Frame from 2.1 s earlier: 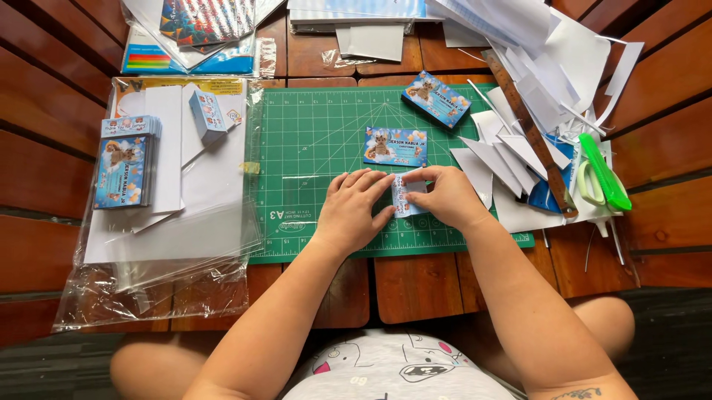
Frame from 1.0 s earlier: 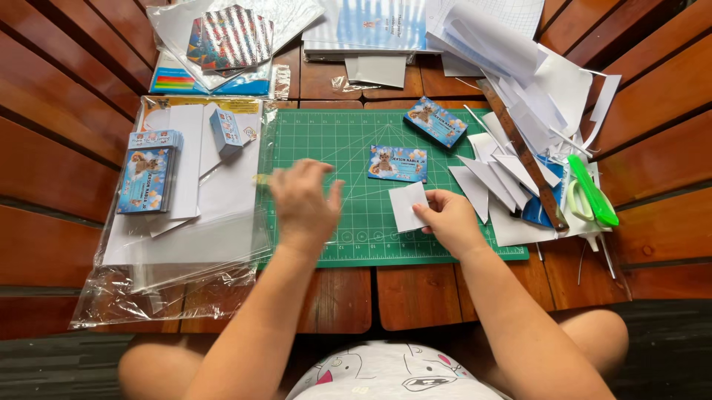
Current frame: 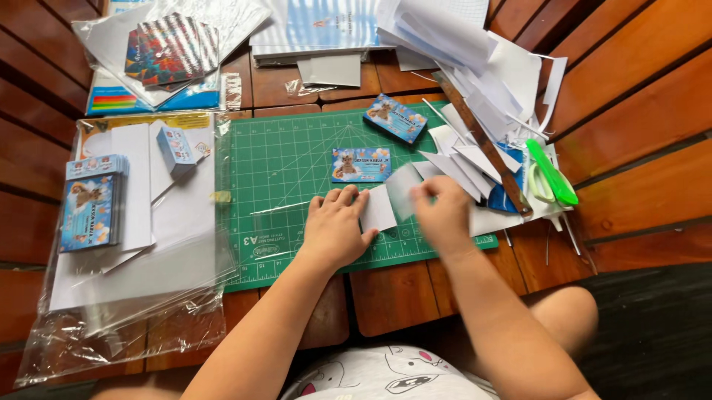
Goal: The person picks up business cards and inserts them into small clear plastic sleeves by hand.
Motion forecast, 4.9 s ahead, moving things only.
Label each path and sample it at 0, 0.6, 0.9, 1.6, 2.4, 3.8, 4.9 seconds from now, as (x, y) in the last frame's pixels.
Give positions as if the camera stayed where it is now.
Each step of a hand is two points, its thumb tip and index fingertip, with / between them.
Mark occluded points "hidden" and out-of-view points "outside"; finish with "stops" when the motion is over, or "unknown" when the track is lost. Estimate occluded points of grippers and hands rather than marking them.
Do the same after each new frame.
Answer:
white peel-off backing paper: (404, 191) (529, 152) stops
left hand: (373, 233)/(365, 194) (374, 232)/(367, 193) (374, 232)/(364, 190) (352, 219)/(350, 198) (354, 218)/(354, 201) (365, 229)/(361, 195) (364, 232)/(352, 192)
right hand: (420, 186)/(426, 196) (412, 205)/(403, 190) (379, 210)/(375, 197) (371, 214)/(365, 210) (369, 214)/(364, 209) (382, 227)/(399, 213) (373, 227)/(400, 213)

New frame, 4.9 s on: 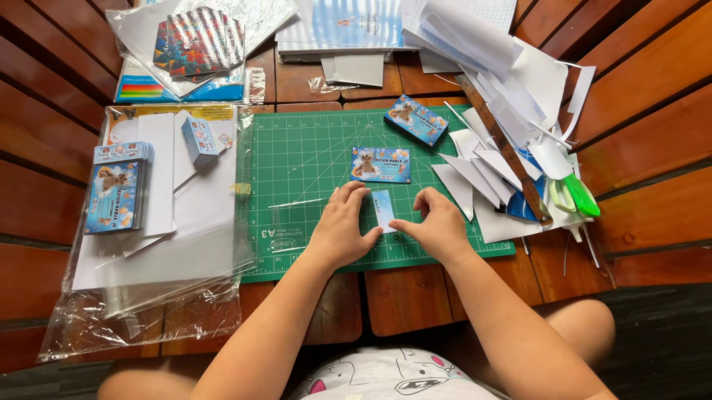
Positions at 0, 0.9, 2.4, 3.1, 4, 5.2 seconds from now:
small blue folded header label: (384, 211) (384, 211) (383, 212) (397, 266) (430, 259) (349, 317)
clear plastic sleeve: (314, 223) (314, 223) (313, 223) (326, 285) (357, 231) (354, 261)
left hand: (381, 232)/(371, 192) (369, 221)/(369, 192) (370, 223)/(368, 193) (385, 286)/(382, 276) (324, 219)/(320, 214) (354, 229)/(350, 224)
right hand: (390, 228)/(417, 215) (380, 231)/(410, 214) (379, 204)/(405, 198) (401, 273)/(393, 237) (414, 238)/(417, 235) (370, 221)/(370, 219)

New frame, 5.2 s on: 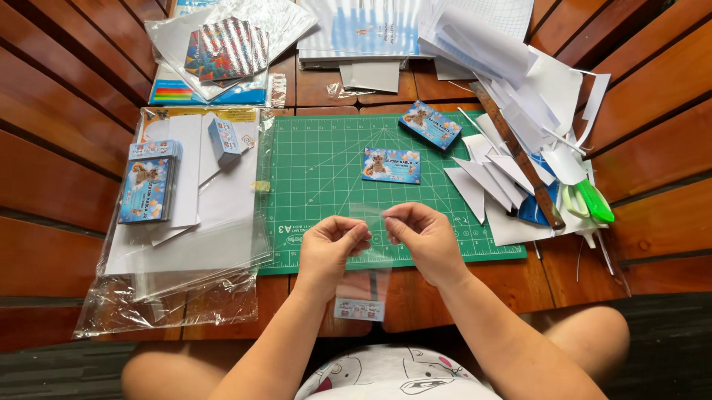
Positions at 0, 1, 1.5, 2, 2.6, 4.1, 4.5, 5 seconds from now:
small blue folded header label: (359, 310) (314, 249) (316, 251) (304, 263) (333, 273) (368, 263) stops
clear plastic sleeve: (366, 258) (345, 223) (343, 228) (343, 234) (355, 230) (375, 212) stops
blue teddy bear card: (390, 166) (398, 167) (397, 190) (398, 201) (377, 190) (376, 211) (377, 215) (378, 220)
left hand: (367, 226)/(364, 222) (349, 197)/(348, 192) (357, 201)/(354, 198) (368, 206)/(366, 200) (373, 181)/(369, 180) (385, 222)/(381, 215) stops
right hand: (383, 219)/(383, 217) (409, 165)/(412, 149) (409, 184)/(409, 165) (405, 194)/(400, 175) (394, 167)/(393, 157) (386, 192)/(382, 176) (386, 193)/(382, 181) (385, 192)/(379, 184)

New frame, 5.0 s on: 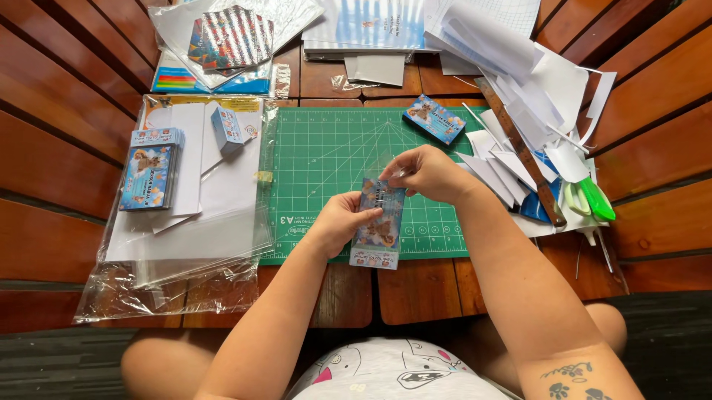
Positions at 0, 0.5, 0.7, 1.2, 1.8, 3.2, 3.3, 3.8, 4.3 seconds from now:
small blue folded header label: (374, 259) (372, 259) (372, 259) (371, 261) (353, 132) (356, 148) stops
clear plastic sleeve: (380, 209) (379, 209) (379, 209) (378, 211) (376, 174) (371, 190) stops
blue teddy bear card: (380, 213) (379, 213) (379, 214) (378, 216) (373, 159) (371, 181) stops
left hand: (389, 210)/(385, 206) (387, 209)/(383, 205) (387, 210)/(383, 205) (388, 212)/(383, 207) (362, 160)/(377, 155) (364, 230)/(371, 194) stops
right hand: (388, 185)/(382, 178) (387, 185)/(383, 179) (387, 185)/(383, 180) (386, 186)/(383, 181) (391, 180)/(390, 175) (370, 244)/(370, 247) stops

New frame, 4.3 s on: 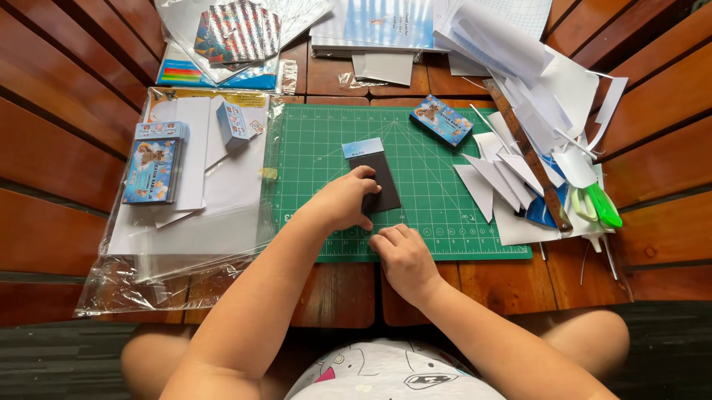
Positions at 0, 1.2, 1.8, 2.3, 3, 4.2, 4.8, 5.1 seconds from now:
clear plastic sleeve: (378, 192) (379, 189) (377, 188) (373, 177) (372, 177) (370, 177) (370, 177) (361, 182)
blue teddy bear card: (378, 182) (379, 180) (375, 181) (373, 176) (372, 177) (371, 179) (370, 180) (361, 185)
left hand: (369, 229)/(376, 193) (367, 230)/(373, 199) (379, 237)/(376, 227) (387, 217)/(373, 208) (370, 201)/(361, 202) (370, 199)/(355, 184) (363, 200)/(349, 176) (349, 212)/(345, 186)
right hand: (375, 242)/(375, 245) (589, 171)/(588, 170) (490, 197)/(489, 178) (395, 205)/(398, 201) (393, 198)/(397, 194) (399, 198)/(392, 180) (386, 190)/(393, 174) (363, 188)/(380, 181)

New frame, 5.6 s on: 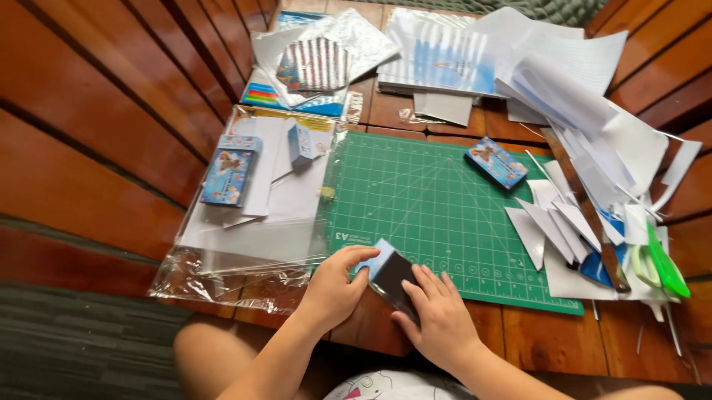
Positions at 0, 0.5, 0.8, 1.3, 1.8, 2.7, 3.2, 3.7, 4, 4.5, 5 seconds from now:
small blue folded header label: (376, 258) (417, 211) (401, 206) (229, 142) (239, 143) stops
clear plastic sleeve: (398, 280) (430, 248) (405, 245) (225, 170) stops
blue teddy bear card: (400, 282) (432, 257) (407, 255) (225, 176) stops
clear plastic sleeve: hidden hidden hidden hidden hidden (405, 240) (417, 233) (413, 232) (411, 227) stops
left hand: (364, 270)/(380, 254) (362, 261)/(364, 246) (393, 263)/(395, 244) (203, 173)/(201, 150) (301, 234)/(293, 216) (402, 249)/(404, 218) (366, 216)/(355, 215) (366, 213)/(352, 215) (378, 215)/(376, 210) (421, 262)/(422, 246) (424, 261)/(422, 246)
right hand: (396, 317)/(406, 284) (457, 252)/(448, 222) (432, 250)/(428, 224) (480, 269)/(469, 264) (465, 274)/(459, 270) (422, 232)/(426, 228) (473, 238)/(476, 237) (464, 237)/(469, 235) (453, 226)/(458, 217) (482, 229)/(489, 219) (481, 226)/(484, 220)

